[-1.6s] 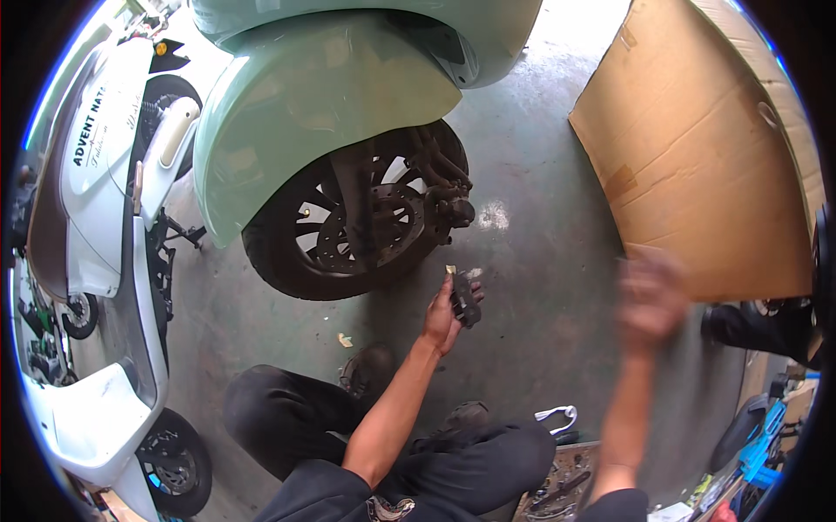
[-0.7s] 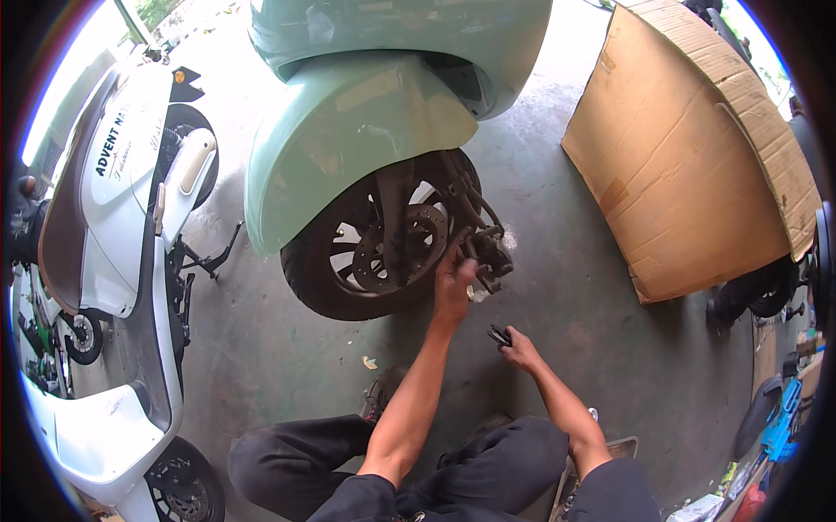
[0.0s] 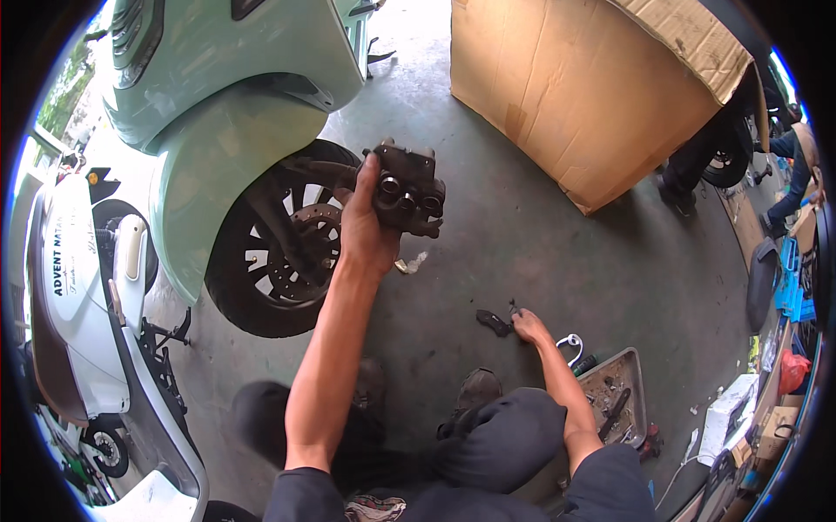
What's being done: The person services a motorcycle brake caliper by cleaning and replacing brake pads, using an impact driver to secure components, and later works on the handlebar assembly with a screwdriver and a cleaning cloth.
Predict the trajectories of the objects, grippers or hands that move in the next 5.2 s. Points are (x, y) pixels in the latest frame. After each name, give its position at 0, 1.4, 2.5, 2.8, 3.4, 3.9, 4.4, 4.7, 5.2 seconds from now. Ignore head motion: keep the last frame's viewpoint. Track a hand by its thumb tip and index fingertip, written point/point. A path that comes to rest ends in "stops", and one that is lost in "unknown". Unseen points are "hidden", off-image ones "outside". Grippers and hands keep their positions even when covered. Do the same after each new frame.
dark metal brake caliper: (406, 191) (412, 214) (410, 209) (411, 204) (408, 213) (400, 219) (423, 214) (417, 206) (415, 208)
dark brake pad: (515, 311) (496, 321) (456, 253) (448, 244) (456, 250) (535, 344) (543, 280) (412, 198) (422, 206)
left hand: (366, 161)/(394, 151) (367, 188)/(390, 172) (349, 204)/(382, 172) (364, 208)/(381, 170) (394, 237)/(373, 172) (371, 234)/(370, 172) (402, 196)/(390, 178) (416, 192)/(397, 183) (420, 198)/(394, 183)
right hand: (513, 310)/(521, 313) (497, 338)/(505, 323) (460, 250)/(448, 235) (441, 234)/(443, 223) (440, 246)/(447, 236) (545, 354)/(550, 352) (527, 285)/(541, 263) (425, 225)/(422, 166) (422, 220)/(431, 194)

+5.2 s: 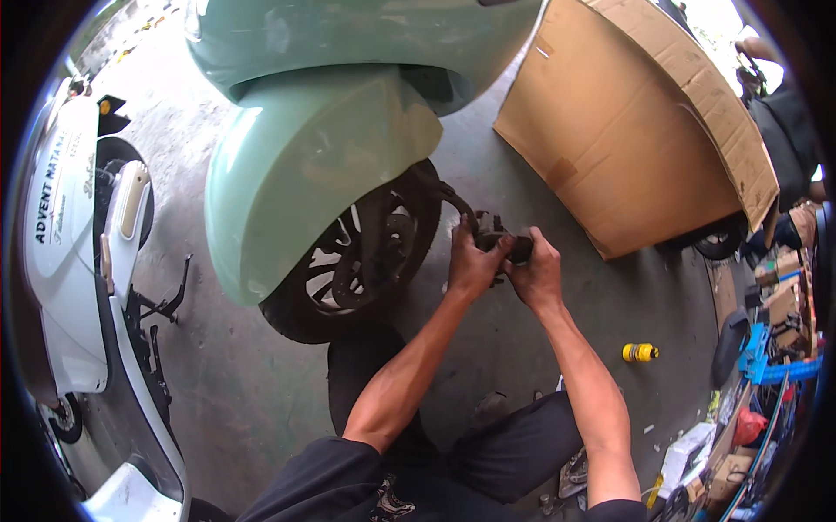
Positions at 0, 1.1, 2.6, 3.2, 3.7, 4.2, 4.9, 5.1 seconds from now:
dark metal brake caliper: (489, 241) (484, 233) (504, 243) (483, 241) (482, 237) (506, 248) stops
left hand: (515, 240)/(483, 215) (494, 242)/(478, 211) (495, 232)/(503, 214) (501, 229)/(482, 218) (501, 224)/(477, 210) (508, 218)/(495, 207) stops
right hand: (505, 258)/(522, 238) (503, 246)/(521, 229) (522, 263)/(531, 242) (499, 249)/(509, 239) (498, 239)/(508, 234) (518, 265)/(528, 249) stops

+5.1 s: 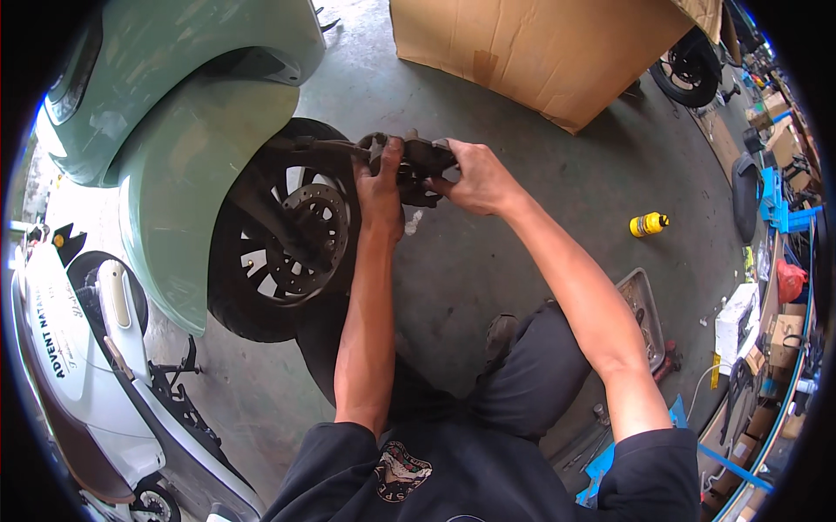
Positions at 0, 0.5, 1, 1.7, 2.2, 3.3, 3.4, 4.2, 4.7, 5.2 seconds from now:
dark metal brake caliper: (408, 168) (392, 176) (388, 171) (381, 189) (398, 172) (403, 169) (405, 168) (375, 177) (360, 190) (405, 186)
dark brake pad: (431, 157) (415, 166) (411, 164) (544, 200) (550, 312) (417, 189) (417, 188) hidden hidden (411, 207)
dark brake pad: hidden hidden hidden (582, 299) (549, 317) hidden hidden (482, 198) (566, 328) (581, 330)
left hand: (393, 139)/(386, 135) (401, 150)/(382, 148) (400, 146)/(380, 146) (350, 162)/(365, 156) (341, 171)/(371, 140) (335, 179)/(375, 135) (345, 174)/(375, 136) (394, 209)/(374, 170) (356, 217)/(355, 188) (418, 215)/(353, 157)
right hand: (431, 181)/(433, 152) (413, 187)/(417, 156) (407, 182)/(414, 152) (536, 209)/(539, 191) (548, 321)/(558, 313) (452, 197)/(454, 181) (451, 193)/(456, 173) (443, 204)/(448, 197) (565, 333)/(571, 326) (580, 330)/(574, 328)

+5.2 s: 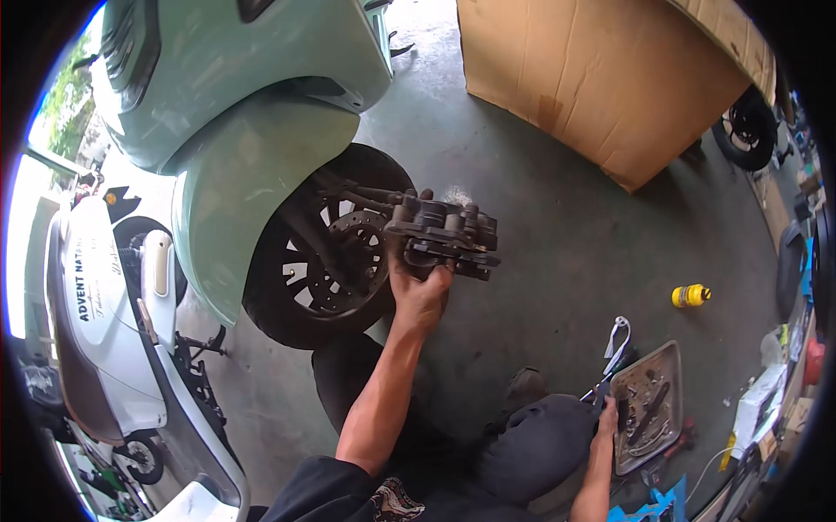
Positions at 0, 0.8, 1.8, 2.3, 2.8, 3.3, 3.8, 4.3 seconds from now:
dark metal brake caliper: (444, 235) (422, 227) (434, 226) (430, 223) (445, 222) stops
dark brake pad: (602, 397) (254, 286) (256, 287) (262, 282) (321, 284) (370, 282) (365, 279) (406, 267)
left hand: (451, 267)/(400, 197) (457, 265)/(414, 202) (470, 257)/(413, 191) (461, 260)/(400, 189) (455, 261)/(393, 189) (447, 266)/(396, 190) (454, 260)/(407, 189) (450, 255)/(411, 191)
right hand: (601, 396)/(596, 393) (382, 242)/(366, 221) (378, 237)/(353, 220) (383, 240)/(365, 224) (433, 270)/(410, 255) (456, 296)/(477, 248) (452, 287)/(459, 253) (467, 289)/(497, 222)

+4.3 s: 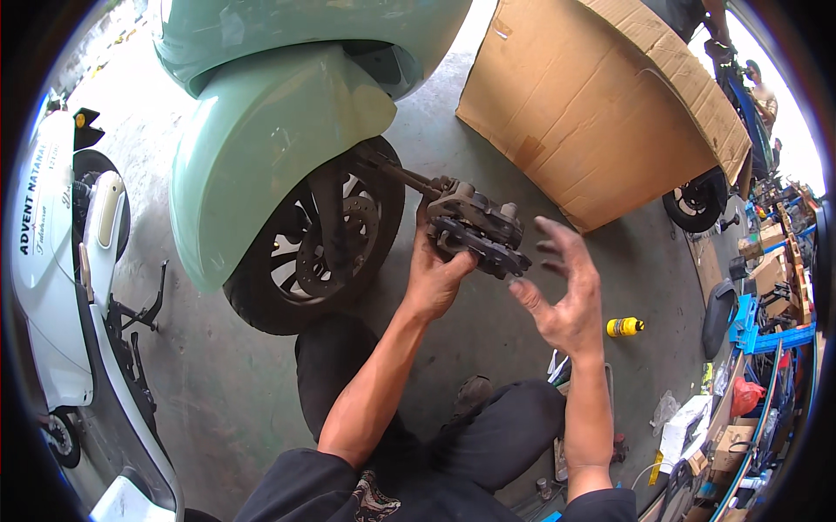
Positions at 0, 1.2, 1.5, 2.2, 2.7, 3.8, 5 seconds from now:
dark brake pad: (473, 251) (461, 283) (455, 278) (461, 249) (465, 245) (477, 236) (479, 272)
dark brake pad: (486, 245) (483, 264) (480, 259) (480, 235) (476, 235) (492, 228) (497, 270)
left hand: (481, 249)/(449, 187) (443, 239)/(452, 192) (434, 241)/(449, 195) (474, 244)/(452, 197) (471, 242)/(467, 204) (493, 242)/(451, 199) (463, 257)/(472, 193)
right hand: (514, 276)/(542, 227) (509, 281)/(519, 271) (513, 274)/(515, 262) (520, 259)/(523, 233) (518, 246)/(524, 234) (517, 232)/(524, 220) (524, 276)/(528, 262)

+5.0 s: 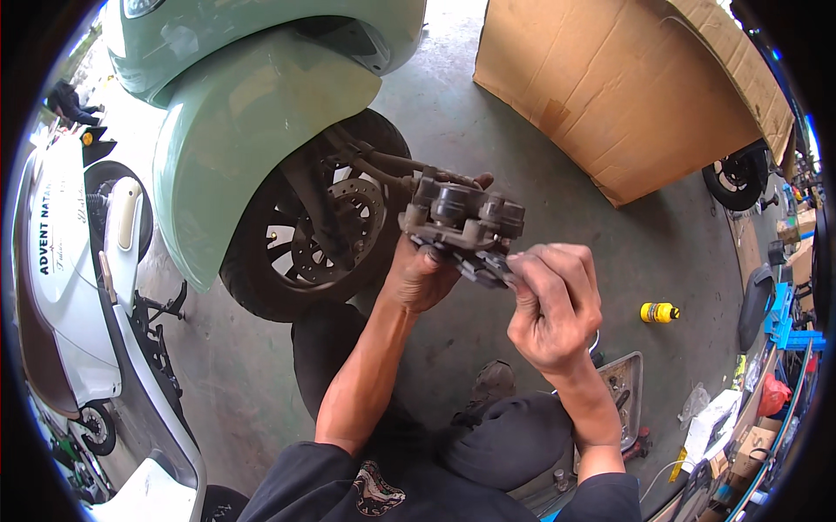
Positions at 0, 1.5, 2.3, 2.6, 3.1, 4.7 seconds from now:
dark metal brake caliper: (461, 218) (465, 209) (467, 212) (464, 213) (438, 196) (419, 228)
dark brake pad: (464, 268) (487, 244) (474, 242) (514, 256) (633, 392) hidden
dark brake pad: (486, 265) (597, 282) (536, 264) (539, 262) (628, 377) hidden
left hand: (435, 254)/(461, 170) (488, 236)/(465, 178) (485, 243)/(471, 180) (477, 240)/(461, 189) (409, 211)/(439, 182) (414, 217)/(428, 207)
right hand: (523, 270)/(522, 257) (600, 255)/(606, 233) (513, 252)/(523, 240) (506, 252)/(515, 238) (653, 378)/(656, 361) (446, 216)/(446, 194)

